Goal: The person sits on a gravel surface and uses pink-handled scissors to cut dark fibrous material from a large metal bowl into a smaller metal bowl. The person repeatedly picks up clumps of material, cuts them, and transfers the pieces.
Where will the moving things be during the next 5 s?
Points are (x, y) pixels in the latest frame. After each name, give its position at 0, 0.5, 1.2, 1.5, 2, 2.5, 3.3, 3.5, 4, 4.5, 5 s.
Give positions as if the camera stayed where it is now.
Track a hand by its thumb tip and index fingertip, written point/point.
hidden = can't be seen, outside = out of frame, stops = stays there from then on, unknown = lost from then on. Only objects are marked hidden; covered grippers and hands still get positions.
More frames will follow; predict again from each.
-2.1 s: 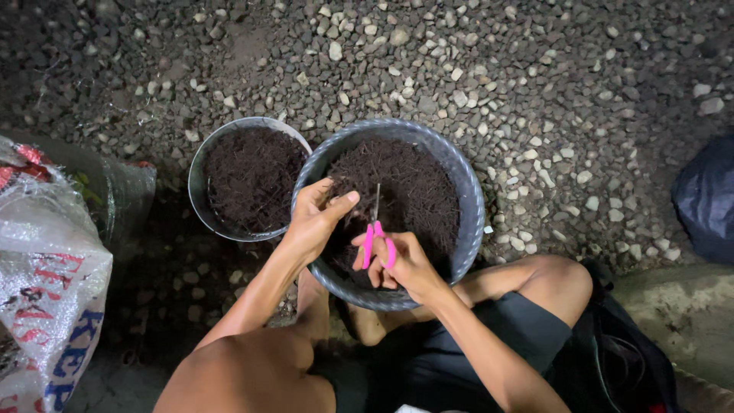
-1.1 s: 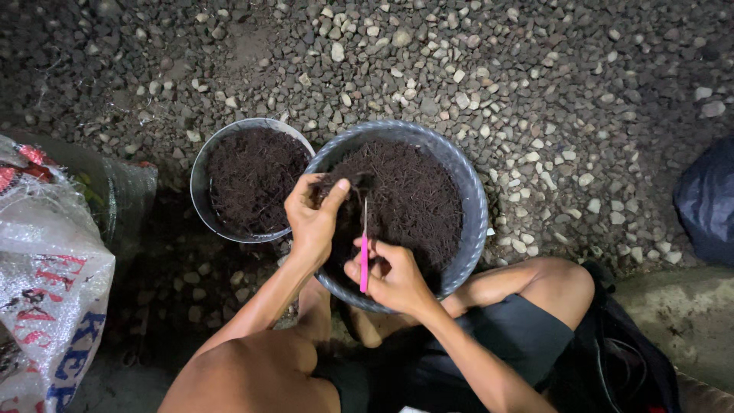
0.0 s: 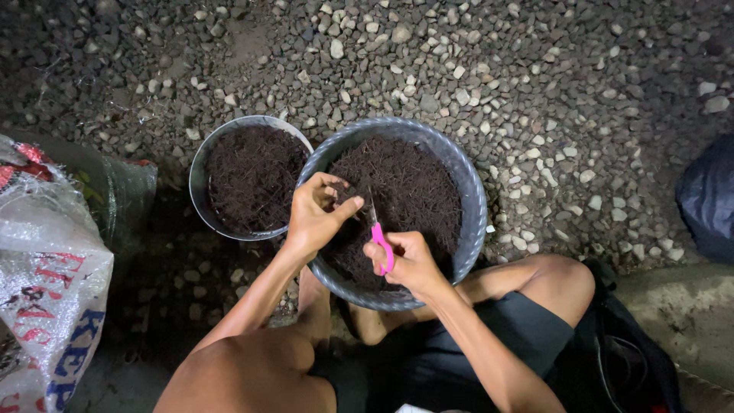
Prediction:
pink-handled scissors: (377, 231) (379, 234) (386, 231) (389, 233) (378, 233) (380, 237) (378, 246) (379, 247) (384, 234) (404, 253) (390, 253)
clump of dark fibrous material: (346, 197) (344, 200) (347, 190) (337, 197) (346, 205) (353, 211) (348, 207) (347, 200) (343, 211) hidden hidden
left hand: (360, 202)/(346, 188) (362, 207)/(350, 189) (349, 196)/(346, 183) (347, 197)/(349, 181) (354, 211)/(353, 201) (356, 215)/(355, 207) (342, 216)/(346, 205) (341, 205)/(350, 194) (353, 217)/(350, 208) (342, 227)/(346, 193) (352, 222)/(348, 213)
right hand: (368, 246)/(374, 262) (376, 250)/(367, 261) (378, 247)/(376, 259) (379, 253)/(377, 256) (365, 256)/(374, 261) (367, 255)/(374, 264) (370, 262)/(364, 268) (365, 271)/(361, 263) (367, 254)/(376, 259) (394, 291)/(391, 265) (389, 278)/(383, 275)

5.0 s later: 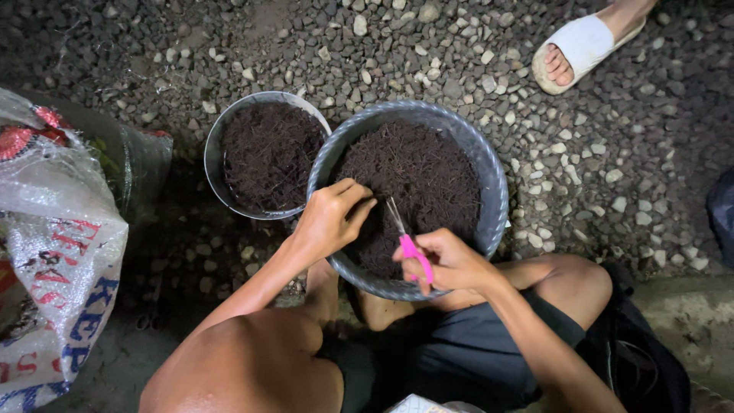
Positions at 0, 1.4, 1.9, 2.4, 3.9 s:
pink-handled scissors: (407, 241) (427, 239) (385, 230) (408, 227) (402, 232)
left hand: (372, 206)/(369, 197) (338, 228)/(339, 220) (367, 209)/(368, 200) (367, 207)/(369, 194) (374, 205)/(371, 200)
right hand: (404, 265)/(398, 262) (422, 264)/(411, 255) (381, 253)/(374, 249) (401, 248)/(391, 246) (394, 250)/(394, 259)

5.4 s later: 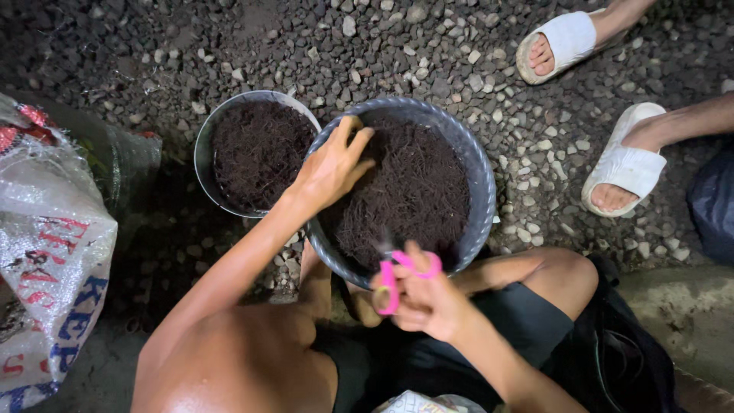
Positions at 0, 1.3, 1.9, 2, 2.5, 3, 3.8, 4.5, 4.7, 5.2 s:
pink-handled scissors: (397, 268) (460, 212) (437, 232) (425, 239) (388, 213) (382, 216) (381, 233) (383, 223) (383, 221) (384, 217)
small tuft of dark fibers: hidden hidden (373, 160) (377, 159) (376, 175) (368, 183) (361, 168) (367, 188) (371, 193) (369, 195)
left hand: (370, 167)/(368, 133) (357, 170)/(361, 152) (359, 167)/(365, 156) (360, 167)/(361, 154) (372, 183)/(361, 185) (365, 191)/(355, 197) (361, 161)/(358, 165) (367, 187)/(363, 195) (370, 194)/(359, 204) (366, 194)/(357, 203)
right hand: (417, 242)/(382, 282) (489, 199)/(439, 223) (466, 226)/(412, 248) (448, 241)/(398, 258) (376, 230)/(375, 234) (373, 230)/(377, 248) (373, 245)/(362, 253) (367, 239)/(373, 250) (371, 233)/(372, 246) (378, 225)/(371, 242)

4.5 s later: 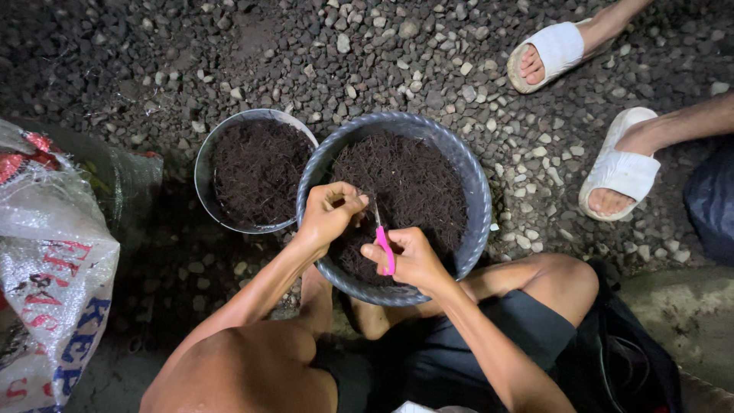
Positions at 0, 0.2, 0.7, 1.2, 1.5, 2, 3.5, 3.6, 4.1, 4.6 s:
pink-handled scissors: (382, 234) (382, 232) (382, 228) (381, 234) (378, 241) (377, 237) (414, 238) (409, 240) (396, 229) (387, 236)
clump of dark fibrous material: hidden hidden hidden hidden hidden hidden (247, 159) (258, 162) (370, 184) (364, 175)
left hand: (365, 199)/(361, 207) (368, 206)/(357, 215) (365, 206)/(356, 215) (361, 197)/(352, 199) (364, 202)/(357, 201) (354, 199)/(345, 199) (248, 169)/(237, 145) (264, 171)/(253, 147) (376, 196)/(381, 182) (363, 180)/(365, 172)
right hand: (366, 250)/(373, 261) (370, 244)/(372, 257) (377, 236)/(371, 253) (373, 242)/(366, 255) (362, 259)/(364, 264) (360, 254)/(372, 259) (400, 273)/(401, 241) (398, 274)/(396, 245) (387, 248)/(379, 242) (377, 245)/(371, 247)

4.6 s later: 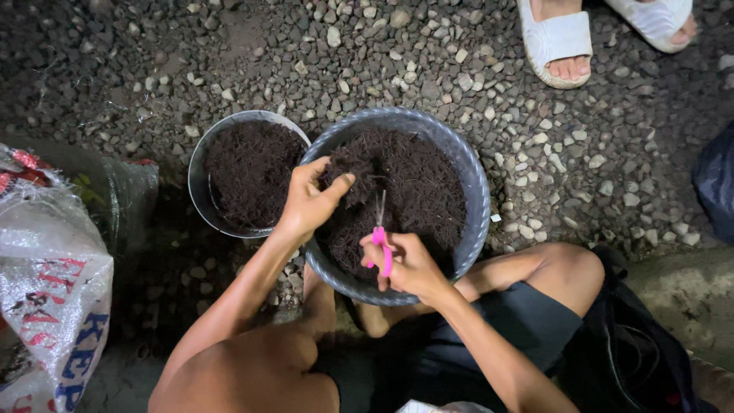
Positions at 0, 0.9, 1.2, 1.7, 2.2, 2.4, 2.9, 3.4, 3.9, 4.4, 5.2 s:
pink-handled scissors: (380, 235) (383, 228) (381, 235) (384, 226) (382, 235) (386, 240) (383, 238) (378, 235) (401, 242) (378, 237) (389, 221)
clump of dark fibrous material: (353, 174) (355, 190) (353, 188) (356, 193) (362, 199) (361, 199) (367, 208) (364, 208) (356, 181) (362, 189) (369, 197)
left hand: (352, 179)/(354, 171) (359, 197)/(364, 192) (355, 196)/(358, 190) (351, 199)/(351, 198) (361, 201)/(354, 203) (358, 196)/(348, 207) (364, 213)/(349, 229) (358, 214)/(348, 225) (350, 179)/(351, 186) (361, 198)/(363, 184) (362, 207)/(357, 204)
right hand: (369, 246)/(364, 247) (365, 241)/(375, 254) (372, 246)/(368, 257) (370, 237)/(379, 252) (366, 253)/(375, 259) (368, 257)/(384, 263) (369, 257)/(376, 260) (368, 253)/(373, 261) (391, 258)/(383, 262) (358, 257)/(363, 258) (364, 236)/(374, 241)

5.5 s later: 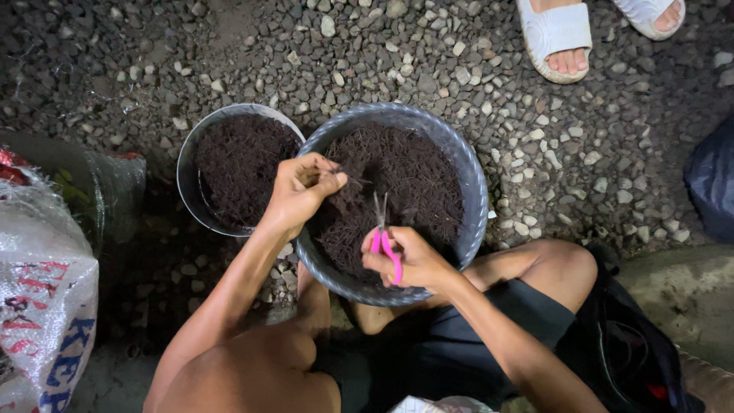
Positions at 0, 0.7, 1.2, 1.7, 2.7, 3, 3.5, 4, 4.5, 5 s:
pink-handled scissors: (382, 237) (364, 225) (368, 224) (380, 223) (391, 231) (388, 227) (386, 227) (391, 242) (376, 227) (379, 225)
clump of dark fibrous material: (341, 179) (350, 188) (350, 192) (350, 194) (352, 194) (353, 193) (352, 194) (354, 184) (349, 199) (352, 201)
left hand: (343, 178)/(336, 180) (348, 182)/(339, 186) (348, 186)/(340, 191) (355, 193)/(346, 196) (354, 201)/(355, 197) (359, 204)/(359, 201) (357, 204)/(356, 208) (347, 185)/(355, 177) (353, 198)/(347, 201) (358, 197)/(352, 202)
right hand: (363, 261)/(369, 258) (337, 247)/(360, 242) (339, 246)/(363, 244) (354, 249)/(377, 245) (375, 262)/(396, 255) (376, 258)/(391, 252) (372, 256)/(388, 253) (373, 271)/(385, 262) (355, 255)/(374, 250) (360, 249)/(379, 248)

